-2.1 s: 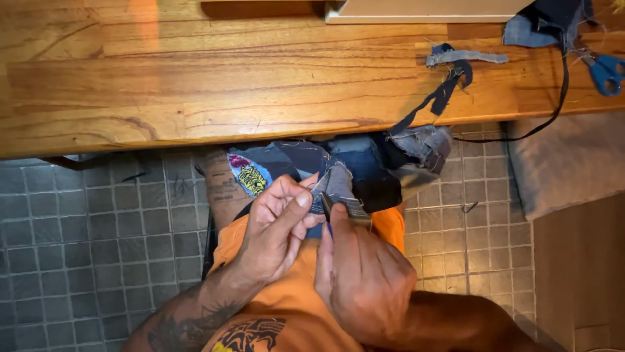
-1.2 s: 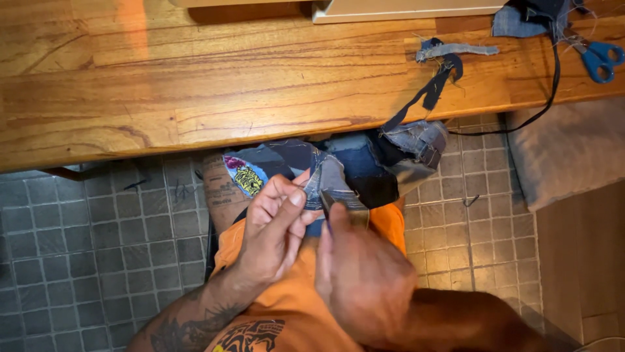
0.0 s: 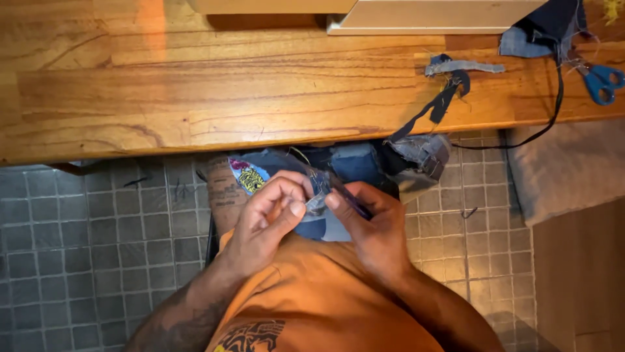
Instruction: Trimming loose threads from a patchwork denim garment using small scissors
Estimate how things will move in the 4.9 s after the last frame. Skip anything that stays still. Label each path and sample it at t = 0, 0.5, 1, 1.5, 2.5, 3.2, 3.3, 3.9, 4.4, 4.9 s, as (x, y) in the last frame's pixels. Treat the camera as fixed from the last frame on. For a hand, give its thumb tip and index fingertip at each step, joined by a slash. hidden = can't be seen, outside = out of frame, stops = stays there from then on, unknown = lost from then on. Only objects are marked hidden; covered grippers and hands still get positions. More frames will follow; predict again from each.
small blue-handled thread snips: (353, 201) (353, 199) (348, 242) (345, 220) (375, 192) (368, 200) (369, 200) (357, 233) (349, 215) (369, 197)
left hand: (305, 204)/(303, 211) (315, 203)/(315, 206) (320, 204)/(316, 206) (324, 209)/(319, 210) (320, 201)/(320, 206) (328, 202)/(326, 202) (325, 202)/(326, 198) (329, 205)/(325, 205) stops
right hand: (329, 195)/(334, 201) (336, 195)/(335, 204) (357, 239)/(340, 268) (353, 226)/(352, 259) (345, 192)/(349, 189) (349, 195)/(349, 192) (351, 196)/(351, 188) (360, 224)/(358, 255) (355, 219)/(363, 249) (356, 195)/(355, 203)

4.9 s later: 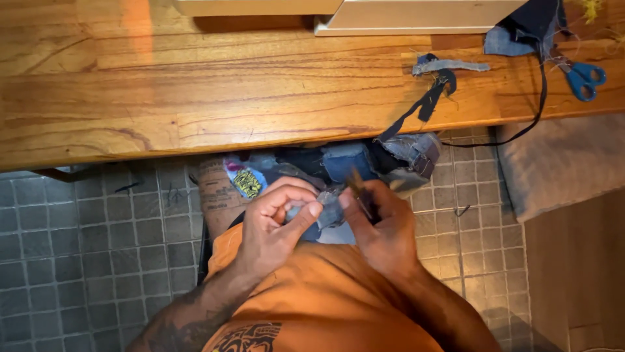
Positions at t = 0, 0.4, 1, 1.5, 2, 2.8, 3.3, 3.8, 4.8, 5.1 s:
patchwork denim garment: (330, 178) (330, 175) (328, 177) (329, 179) (327, 179) (328, 179) (326, 176) (329, 205) (316, 194) (311, 198)
small blue-handled thread snips: (362, 196) (355, 205) (350, 208) (338, 224) (336, 218) (357, 197) (344, 237) (372, 188) (376, 181) (338, 174)
left hand: (322, 204)/(320, 203) (326, 206)/(313, 202) (313, 208)/(312, 210) (312, 203)/(312, 202) (314, 205)/(314, 203) (310, 203)/(310, 210) (319, 205)/(306, 207) (299, 225)/(299, 240) (288, 199)/(294, 201) (288, 225)/(286, 223)
right hand: (349, 194)/(349, 202) (342, 202)/(348, 199) (334, 206)/(347, 204) (346, 225)/(356, 256) (346, 219)/(358, 261) (334, 198)/(339, 202) (335, 238)/(330, 204) (364, 187)/(348, 146) (338, 176)/(339, 166) (302, 188)/(301, 154)

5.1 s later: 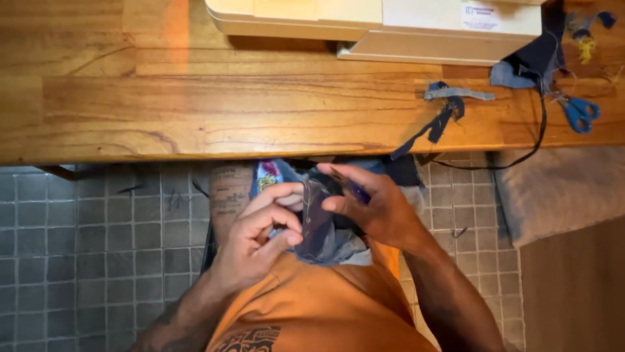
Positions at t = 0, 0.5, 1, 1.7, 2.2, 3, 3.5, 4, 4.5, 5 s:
patchwork denim garment: (327, 207) (330, 208) (324, 204) (329, 197) (335, 194) (338, 194) (332, 195) (331, 196) (334, 194) (338, 195)
small blue-handled thread snips: (352, 187) (406, 181) (551, 131) (327, 246) (333, 233) (337, 227) (364, 206) (364, 201) (340, 238) (338, 235)
left hand: (305, 232)/(302, 230) (288, 241)/(288, 243) (280, 220)/(274, 222) (292, 197)/(282, 212) (308, 205)/(302, 218) (314, 206)/(308, 219) (309, 203)/(312, 209) (302, 191)/(308, 202) (306, 198)/(305, 212) (309, 198)/(305, 215)
right hand: (317, 198)/(318, 166) (376, 166)/(372, 163) (538, 99)/(548, 112) (332, 231)/(317, 264) (339, 221)/(325, 252) (342, 222)/(331, 253) (331, 210)/(334, 204) (336, 205)/(336, 210) (329, 245)/(349, 223) (328, 239)/(349, 219)

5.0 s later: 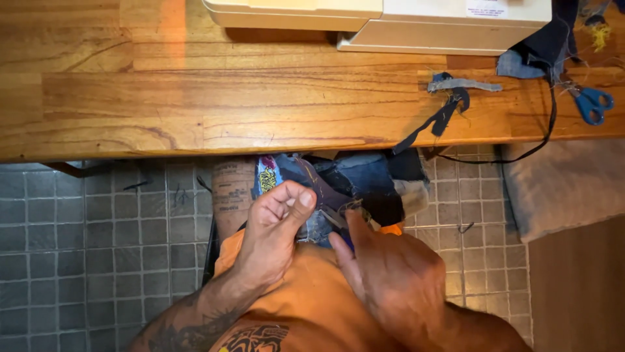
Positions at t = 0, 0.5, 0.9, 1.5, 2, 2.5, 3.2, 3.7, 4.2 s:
small blue-handled thread snips: (342, 231) (339, 225) (337, 223) (335, 216) (365, 193) (332, 221) (325, 214) stops
left hand: (311, 193)/(307, 211) (310, 191)/(308, 205) (310, 190)/(308, 204) (312, 189)/(310, 204) (305, 188)/(309, 197) (292, 183)/(294, 193) (297, 186)/(299, 196) (300, 186)/(300, 196) (302, 190)/(302, 199)
right hand: (332, 235)/(353, 215) (327, 234)/(351, 214) (324, 232)/(348, 212) (327, 228)/(347, 208) (343, 198)/(351, 193) (324, 231)/(349, 210) (318, 223)/(336, 206) (322, 222)/(339, 207) (323, 227)/(339, 211)

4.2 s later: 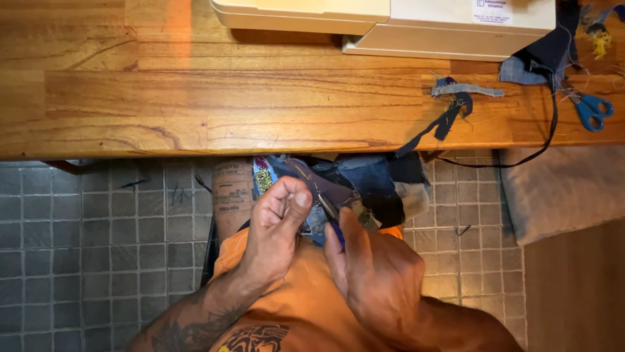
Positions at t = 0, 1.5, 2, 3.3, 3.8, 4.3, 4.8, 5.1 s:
small blue-handled thread snips: (332, 217) (337, 214) (361, 195) (357, 223) (332, 237) (339, 236) (334, 218) (334, 217)
left hand: (306, 192)/(306, 201) (310, 194)/(309, 204) (310, 194)/(311, 206) (307, 215)/(305, 209) (312, 203)/(305, 200) (316, 205)/(309, 202) stops
right hand: (327, 230)/(344, 214) (330, 226)/(348, 208) (342, 200)/(352, 203) (336, 222)/(352, 216) (340, 252)/(345, 271) (347, 227)/(343, 266) (340, 222)/(343, 262) (339, 221)/(339, 258)

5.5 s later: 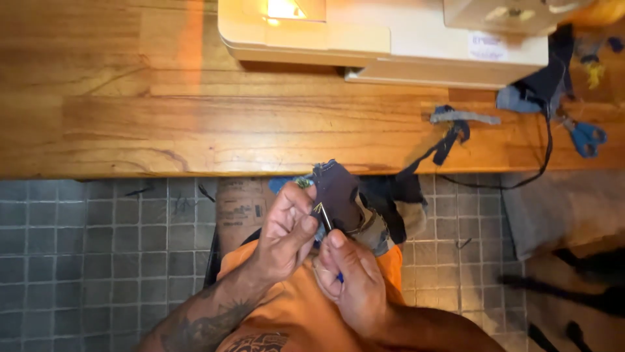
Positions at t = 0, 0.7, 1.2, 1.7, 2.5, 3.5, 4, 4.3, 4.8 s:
patchwork denim garment: (352, 203) (369, 129) (371, 130) (358, 131) (359, 149) (374, 153) (375, 153) (366, 158) (369, 154)
small blue-handled thread snips: (330, 229) (345, 159) (351, 158) (418, 145) (400, 144) (374, 182) (375, 163) (407, 151) (424, 136)
left hand: (314, 217)/(305, 216) (330, 137)/(320, 137) (337, 137)/(328, 137) (331, 130)/(327, 134) (356, 124)/(347, 115) (349, 145)/(346, 144) (352, 147)/(350, 147) (360, 138)/(358, 147) (344, 139)/(344, 143)
right hand: (337, 235)/(335, 274) (353, 164)/(347, 209) (356, 162)/(355, 205) (386, 131)/(417, 112) (370, 136)/(379, 139) (384, 172)/(374, 214) (383, 167)/(379, 208) (379, 141)/(384, 124) (404, 125)/(411, 113)

